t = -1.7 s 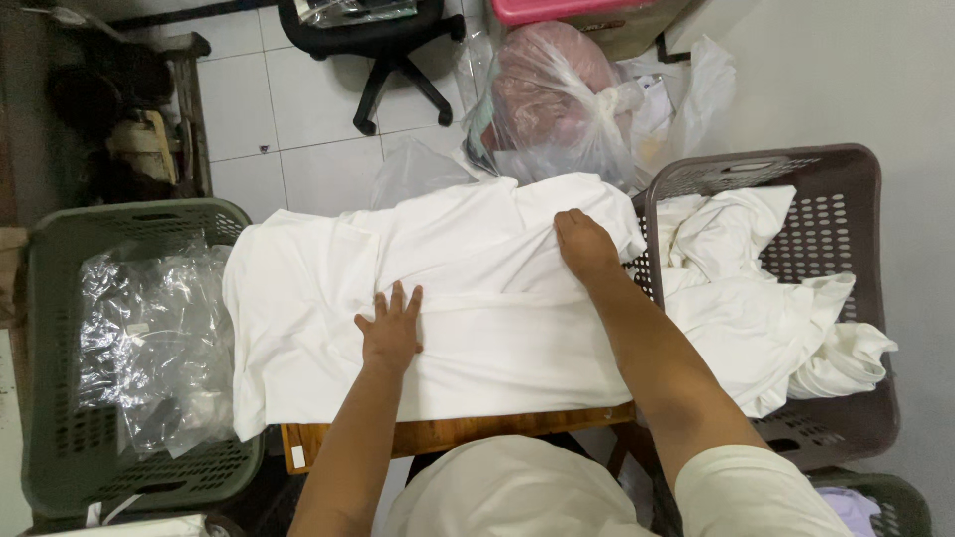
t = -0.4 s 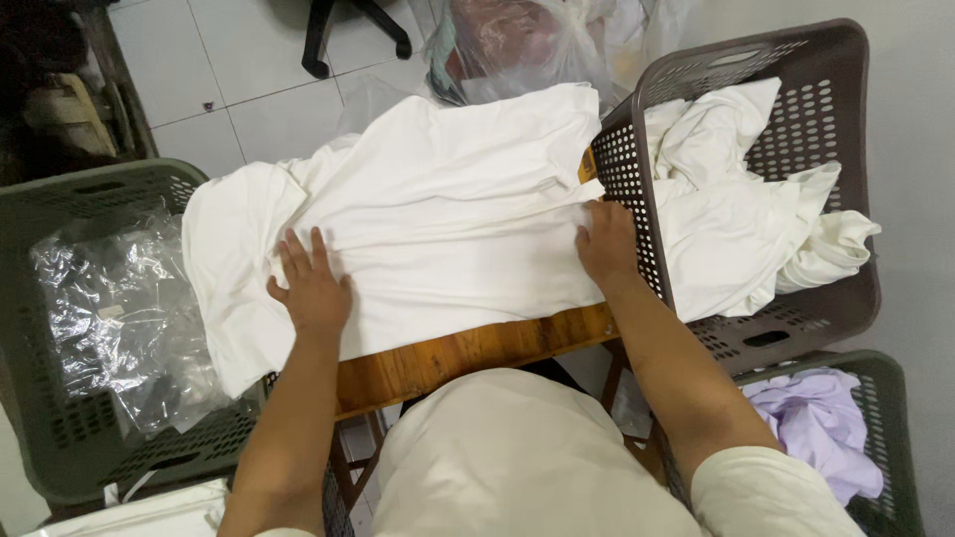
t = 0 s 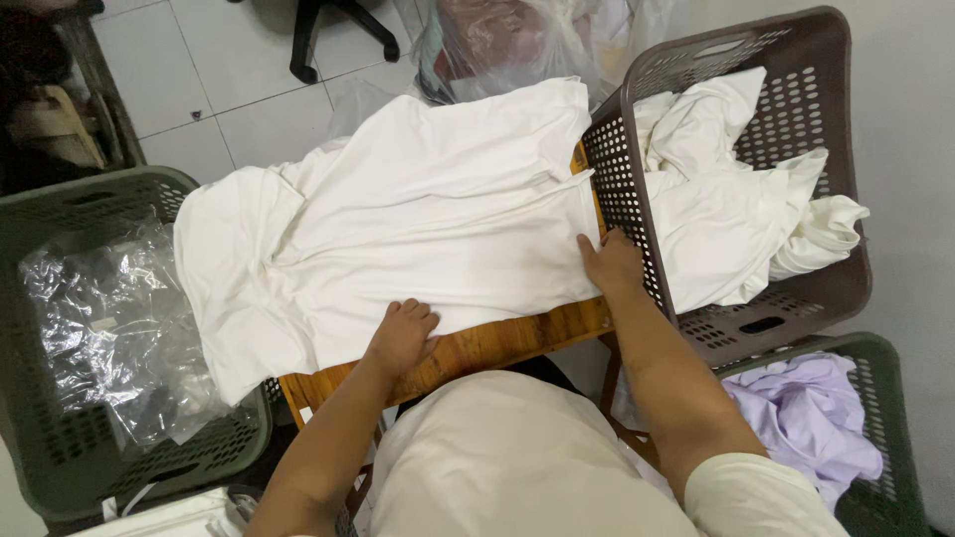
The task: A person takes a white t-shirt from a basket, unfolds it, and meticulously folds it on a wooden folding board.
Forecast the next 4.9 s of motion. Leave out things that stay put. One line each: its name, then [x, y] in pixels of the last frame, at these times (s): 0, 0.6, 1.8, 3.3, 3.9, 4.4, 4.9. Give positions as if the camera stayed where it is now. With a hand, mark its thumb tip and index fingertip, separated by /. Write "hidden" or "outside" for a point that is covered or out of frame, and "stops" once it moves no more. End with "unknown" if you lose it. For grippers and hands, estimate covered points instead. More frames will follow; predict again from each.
white t-shirt: [391, 234] [401, 232] [406, 246] [430, 231] [442, 222] [437, 228] [430, 227]
left hand: [437, 341]/[432, 328] [442, 336]/[436, 330] [448, 315]/[446, 295] [568, 208]/[563, 212] [597, 219]/[627, 208] [568, 222]/[600, 205] [577, 255]/[603, 230]
right hand: [581, 236]/[604, 245] [583, 210]/[593, 207] [598, 249]/[602, 227] [600, 235]/[615, 215] [591, 256]/[589, 228] [587, 264]/[608, 228] [595, 254]/[601, 232]

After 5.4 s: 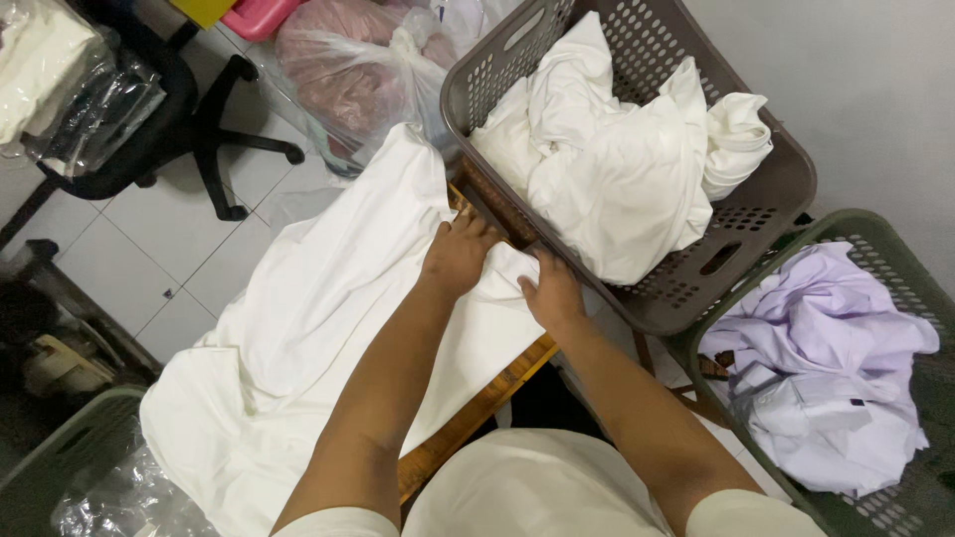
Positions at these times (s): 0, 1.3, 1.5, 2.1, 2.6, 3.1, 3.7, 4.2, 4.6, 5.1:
white t-shirt: [337, 331] [344, 330] [345, 328] [343, 328] [344, 329] [343, 332] [332, 359] [309, 389] [290, 395] [281, 407]
left hand: [481, 252]/[493, 237] [502, 273]/[517, 257] [497, 256]/[501, 255] [426, 261]/[456, 242] [459, 259]/[470, 240] [463, 290]/[464, 270] [340, 396]/[328, 377] [247, 533]/outside outside outside
right hand: [521, 281]/[538, 252] [538, 282]/[544, 281] [542, 280]/[551, 279] [528, 319]/[544, 302] [559, 298]/[566, 305] [568, 291]/[578, 297] [461, 345]/[448, 318] [364, 371]/[345, 359] [346, 485]/[342, 477] [352, 491]/[357, 477]

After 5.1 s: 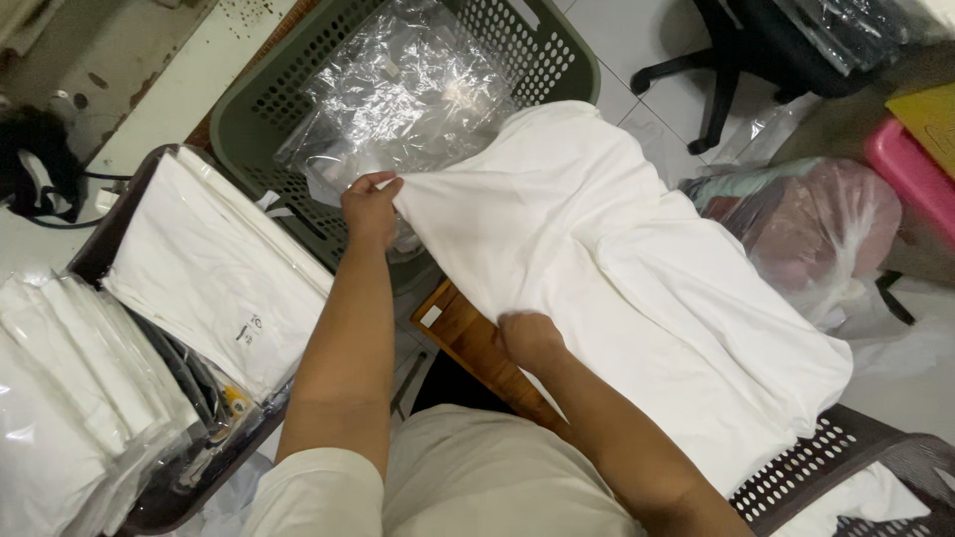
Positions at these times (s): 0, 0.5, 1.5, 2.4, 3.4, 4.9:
left hand: [403, 180]/[394, 175] [384, 186]/[371, 174] [572, 137]/[563, 104] [534, 115]/[543, 106] [473, 203]/[460, 173] [504, 110]/[515, 101]
right hand: [500, 336]/[509, 335] [602, 336]/[608, 324] [623, 230]/[626, 239] [608, 223]/[613, 215] [570, 282]/[572, 283] [575, 236]/[582, 243]

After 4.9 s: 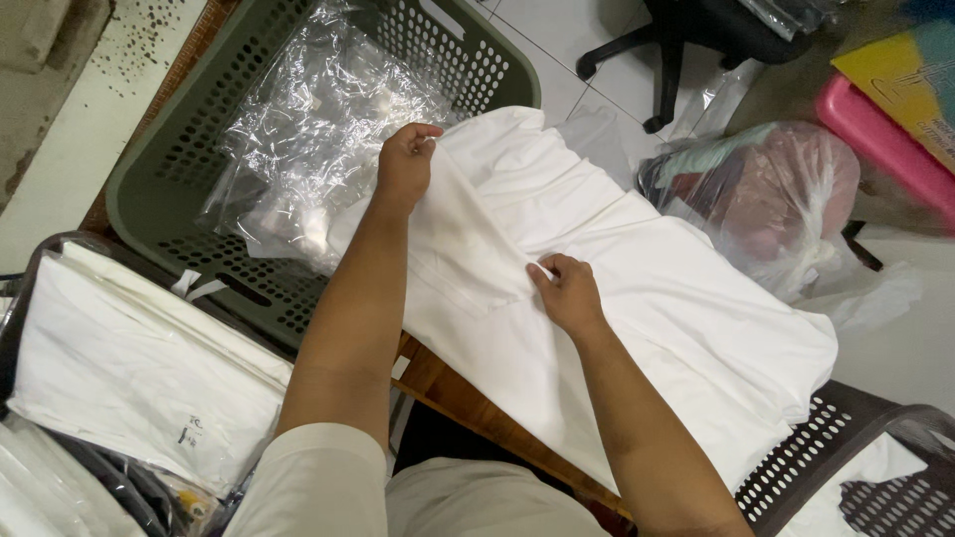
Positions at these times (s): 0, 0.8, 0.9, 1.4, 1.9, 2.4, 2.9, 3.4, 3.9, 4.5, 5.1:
white t-shirt: [579, 301] [591, 312] [592, 312] [590, 319] [602, 324] [598, 322] [580, 319] [590, 349] [610, 344] [591, 331] [592, 330]
left hand: [430, 144]/[441, 134] [386, 224]/[386, 223] [383, 228]/[385, 230] [383, 213]/[371, 210] [483, 263]/[483, 241] [376, 245]/[356, 260] [314, 257]/[305, 247] [317, 329]/[306, 318] [441, 180]/[440, 167] [358, 140]/[359, 146] [502, 291]/[509, 250]
right hand: [530, 268]/[539, 272] [487, 319]/[476, 304] [484, 314]/[480, 305] [488, 333]/[476, 317] [572, 368]/[575, 340] [656, 435]/[683, 413] [600, 408]/[618, 371] [594, 450]/[609, 407] [655, 428]/[676, 399] [697, 423]/[743, 422] [716, 446]/[756, 441]

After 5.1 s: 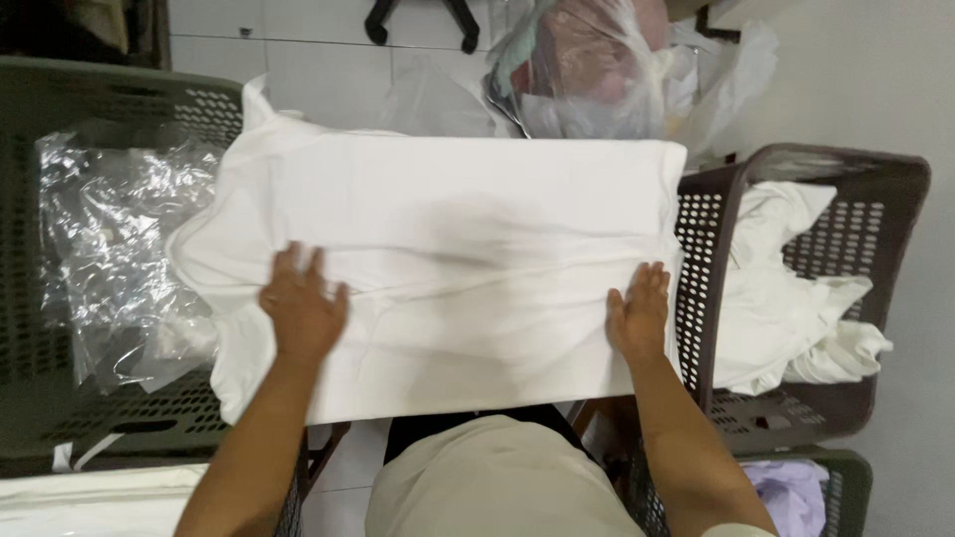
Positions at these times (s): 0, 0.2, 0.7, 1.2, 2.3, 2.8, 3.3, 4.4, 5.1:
white t-shirt: [440, 268] [443, 280] [468, 281] [468, 267] [476, 243] [474, 242] [476, 242] [470, 330] [474, 326]
left hand: [340, 288]/[318, 252] [430, 340]/[413, 297] [426, 349]/[405, 302] [290, 200]/[255, 185] [230, 156]/[207, 138] [202, 143]/[165, 123] [187, 136]/[179, 133] [216, 368]/[201, 352] [416, 326]/[419, 296]
right hand: [613, 291]/[646, 264] [604, 307]/[628, 278] [633, 312]/[656, 283] [655, 189]/[680, 176] [689, 143]/[690, 133] [718, 127]/[721, 130] [732, 138]/[735, 131] [711, 331]/[701, 328] [687, 325]/[707, 297]

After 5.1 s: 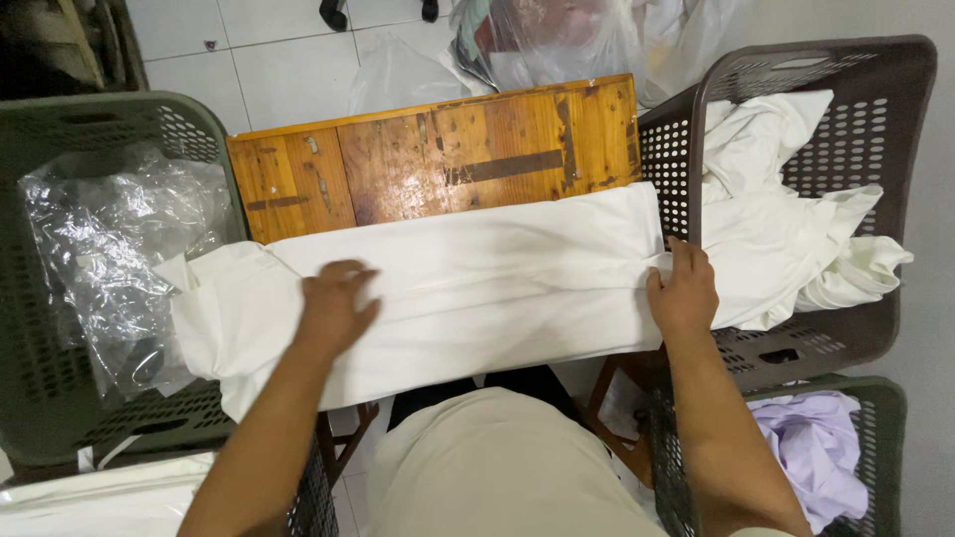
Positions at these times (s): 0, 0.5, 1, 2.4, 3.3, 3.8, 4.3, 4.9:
white t-shirt: [433, 298] [434, 295] [441, 294] [482, 276] [448, 287] [453, 289] [441, 264] [424, 280]
left hand: [376, 304]/[376, 275] [439, 335]/[442, 323] [476, 259]/[478, 252] [509, 216]/[490, 181] [333, 241]/[323, 233] [285, 254]/[278, 244] [308, 240]/[296, 213] [288, 317]/[288, 304]
right hand: [655, 272]/[673, 240] [626, 297]/[627, 289] [644, 249]/[640, 236] [578, 248]/[585, 216] [587, 191]/[579, 180] [604, 184]/[612, 184] [556, 203]/[555, 172] [490, 243]/[499, 204]

